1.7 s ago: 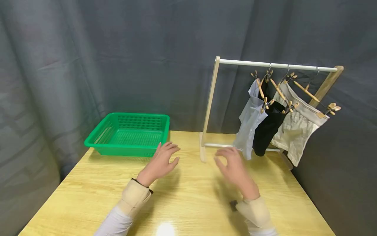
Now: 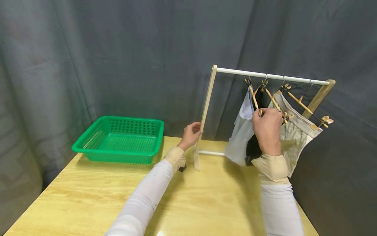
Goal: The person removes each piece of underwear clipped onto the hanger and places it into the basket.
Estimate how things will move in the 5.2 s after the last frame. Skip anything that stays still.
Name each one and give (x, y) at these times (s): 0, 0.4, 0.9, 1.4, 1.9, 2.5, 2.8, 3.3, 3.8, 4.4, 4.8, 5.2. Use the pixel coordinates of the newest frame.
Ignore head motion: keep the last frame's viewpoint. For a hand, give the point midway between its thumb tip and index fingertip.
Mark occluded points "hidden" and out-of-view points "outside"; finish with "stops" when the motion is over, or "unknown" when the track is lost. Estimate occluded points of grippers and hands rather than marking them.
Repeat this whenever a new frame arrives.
light blue-grey underwear: (242, 131) (244, 125) (241, 142) (239, 171) (239, 187) (230, 187) (227, 182) (207, 167) (201, 159) (201, 159) (199, 159) (196, 160)
wooden clip hanger: (254, 99) (258, 94) (252, 108) (242, 134) (232, 151) (215, 151) (212, 150) (203, 140) (200, 137) stops
left hand: (205, 128) (205, 129) (204, 129) (203, 130) (202, 140) (190, 137) (186, 139) (174, 131) (171, 126) stops
right hand: (263, 114) (265, 110) (262, 129) (260, 153) (253, 170) (241, 168) (240, 164) (231, 149) (227, 142) (229, 142) (227, 143) (226, 145)

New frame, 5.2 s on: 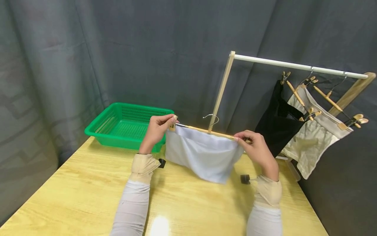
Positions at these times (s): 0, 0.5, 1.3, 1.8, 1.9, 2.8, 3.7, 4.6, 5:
light blue-grey underwear: (204, 153) (204, 153) (197, 153) (199, 154) (199, 154) (207, 167) stops
left hand: (178, 118) (178, 118) (177, 116) (181, 117) (182, 117) (183, 118) (195, 122) (203, 137) (200, 135)
right hand: (238, 140) (237, 142) (222, 143) (216, 139) (217, 139) (219, 139) (216, 139) (214, 140) (220, 134)

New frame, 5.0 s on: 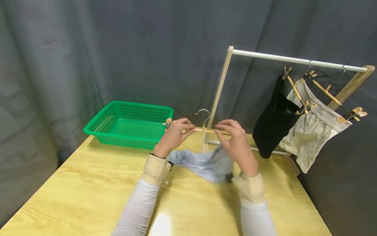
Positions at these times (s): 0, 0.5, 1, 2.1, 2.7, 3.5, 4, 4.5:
light blue-grey underwear: (206, 164) (210, 164) (212, 164) (220, 167) (215, 174) stops
left hand: (198, 132) (194, 128) (192, 127) (194, 128) (194, 129) (195, 128) (200, 130) (201, 130)
right hand: (219, 130) (238, 121) (234, 125) (237, 128) (237, 130) (238, 123) (223, 124) (214, 133)

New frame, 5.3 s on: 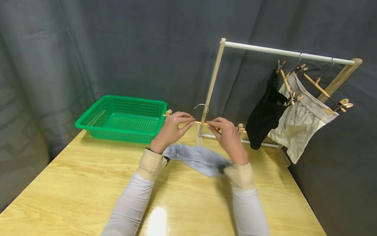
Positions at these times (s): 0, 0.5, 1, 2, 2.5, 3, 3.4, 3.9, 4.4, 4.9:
wooden clip hanger: (203, 123) (207, 122) (217, 120) (242, 125) (247, 127) (247, 127) (241, 117) (242, 100) (244, 82) (245, 73)
left hand: (196, 122) (198, 123) (203, 125) (207, 111) stops
right hand: (210, 126) (214, 125) (224, 123) (251, 128) (256, 131) (258, 132) (251, 122) (251, 103) (252, 85) (255, 74)

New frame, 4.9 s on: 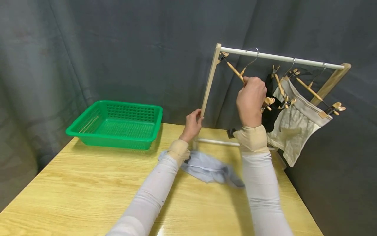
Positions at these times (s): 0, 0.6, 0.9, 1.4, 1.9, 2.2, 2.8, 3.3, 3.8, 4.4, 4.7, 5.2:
light blue-grey underwear: (206, 168) (206, 168) (206, 168) (206, 168) (206, 168) (206, 168) (206, 168) (206, 168) (198, 165) (198, 164) (196, 162) (195, 156)
left hand: (206, 114) (206, 114) (206, 114) (206, 115) (206, 114) (203, 117) (189, 147) (183, 159) (188, 161) (197, 167) (199, 162) (197, 150)
right hand: (251, 78) (248, 76) (245, 79) (244, 80) (238, 80) (231, 85) (220, 129) (207, 152) (209, 171) (200, 161) (196, 156) (192, 150)

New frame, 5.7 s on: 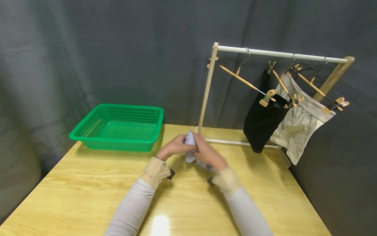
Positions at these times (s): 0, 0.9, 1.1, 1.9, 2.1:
light blue-grey underwear: (191, 149) (175, 124) (168, 118) (137, 105) (134, 105)
left hand: (198, 146) (181, 113) (174, 106) (142, 94) (138, 94)
right hand: (193, 142) (180, 115) (173, 110) (144, 97) (140, 96)

